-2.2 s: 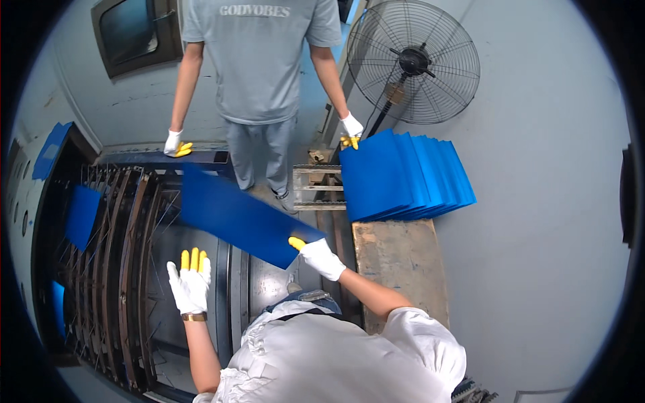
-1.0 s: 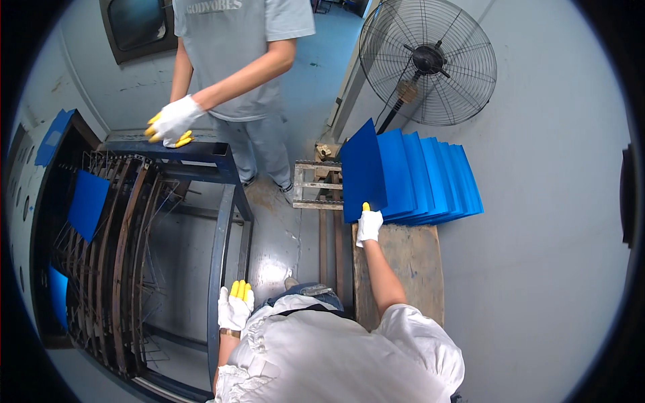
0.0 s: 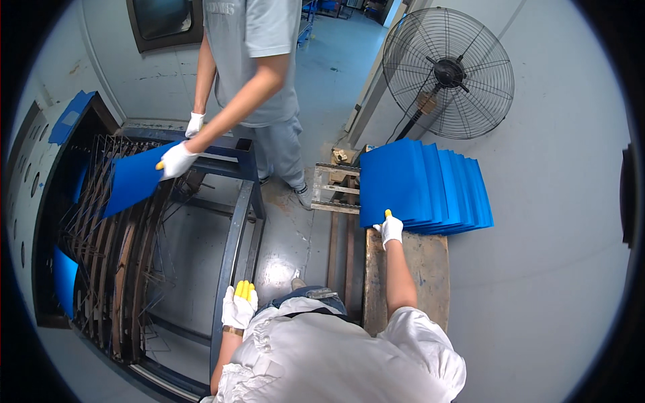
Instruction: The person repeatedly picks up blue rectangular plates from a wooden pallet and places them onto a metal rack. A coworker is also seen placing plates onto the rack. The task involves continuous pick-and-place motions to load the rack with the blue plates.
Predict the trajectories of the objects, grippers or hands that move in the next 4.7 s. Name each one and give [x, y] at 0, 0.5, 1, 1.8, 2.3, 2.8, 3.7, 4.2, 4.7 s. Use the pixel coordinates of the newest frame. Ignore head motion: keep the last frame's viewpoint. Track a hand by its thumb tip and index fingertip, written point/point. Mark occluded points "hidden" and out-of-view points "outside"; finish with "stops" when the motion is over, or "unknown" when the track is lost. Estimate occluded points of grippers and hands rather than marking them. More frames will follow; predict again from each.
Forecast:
blue rectangular plate: [66, 282] [66, 282] [66, 282] [66, 282] [66, 282] [65, 299] [211, 215] [363, 174] [374, 177]
left hand: [229, 288]/[240, 283] [236, 286]/[244, 282] [236, 289]/[246, 285] [201, 312]/[207, 306] [193, 330]/[188, 324] [160, 334]/[163, 329] [163, 233]/[180, 221] [218, 271]/[230, 268] [216, 282]/[227, 278]
right hand: [387, 211]/[384, 214] [386, 212]/[385, 213] [383, 218]/[382, 217] [371, 234]/[366, 236] [134, 313]/[133, 316] [88, 303]/[92, 300] [278, 249]/[272, 236] [364, 216]/[365, 213] [378, 210]/[378, 206]

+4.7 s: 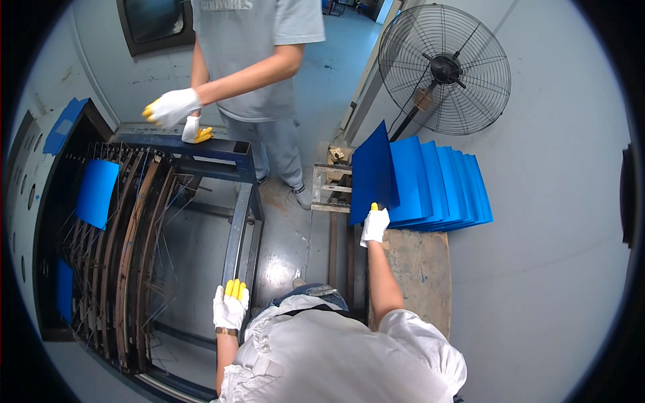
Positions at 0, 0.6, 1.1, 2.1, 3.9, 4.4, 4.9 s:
blue rectangular plate: [373, 176] [378, 178] [381, 181] [399, 178] hidden hidden hidden
blue rectangular plate: [64, 292] [64, 292] [64, 292] [64, 292] [130, 309] [198, 259] [356, 177]
right hand: [377, 208]/[377, 205] [377, 209]/[379, 212] [379, 209]/[376, 214] [379, 216]/[377, 215] [142, 291]/[129, 287] [263, 268]/[248, 255] [361, 212]/[359, 216]

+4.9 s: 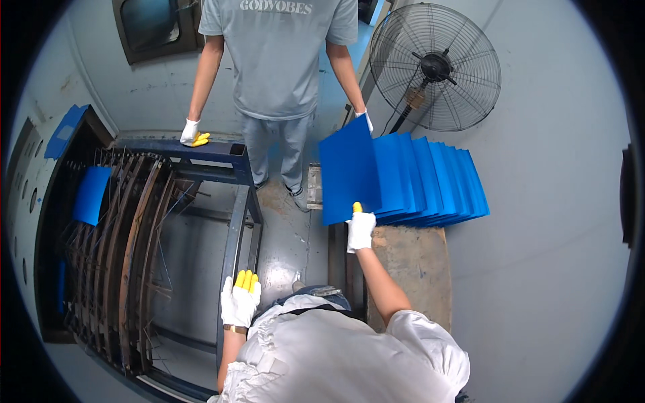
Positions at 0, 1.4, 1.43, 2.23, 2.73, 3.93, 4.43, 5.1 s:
blue rectangular plate: [350, 173] [366, 179] [367, 179] [367, 178] [384, 174] hidden hidden hidden
right hand: [357, 209]/[355, 213] [361, 216]/[367, 213] [363, 212]/[366, 212] [370, 204]/[367, 207] [370, 209]/[366, 212] [287, 261]/[284, 261] [110, 317]/[112, 321] [112, 296]/[106, 285]

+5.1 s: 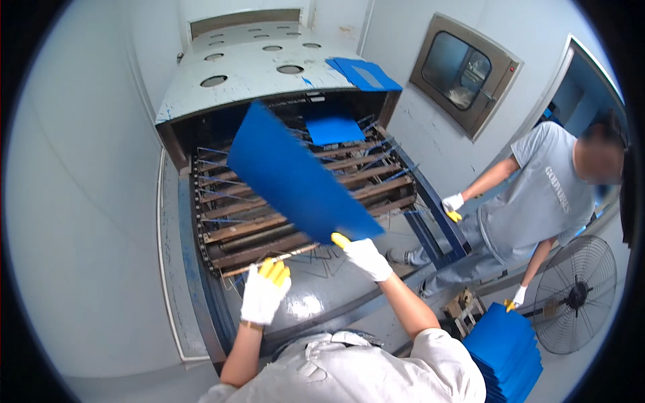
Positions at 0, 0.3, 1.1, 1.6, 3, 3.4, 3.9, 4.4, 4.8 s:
blue rectangular plate: [294, 176] [371, 281] [502, 324] [498, 327] [491, 332] [491, 331] [498, 341] hidden hidden
left hand: [256, 269]/[271, 265] [304, 257]/[320, 248] [409, 308]/[415, 315] [391, 312]/[399, 319] [380, 325]/[385, 326] [380, 325]/[385, 326] [382, 326]/[387, 328] [364, 321]/[369, 322] [331, 312]/[335, 309]
right hand: [336, 242]/[335, 227] [420, 301]/[415, 289] [478, 345]/[480, 343] [480, 345]/[480, 343] [475, 347]/[469, 347] [474, 347]/[468, 347] [473, 352]/[467, 352] [424, 338]/[422, 337] [366, 303]/[357, 303]

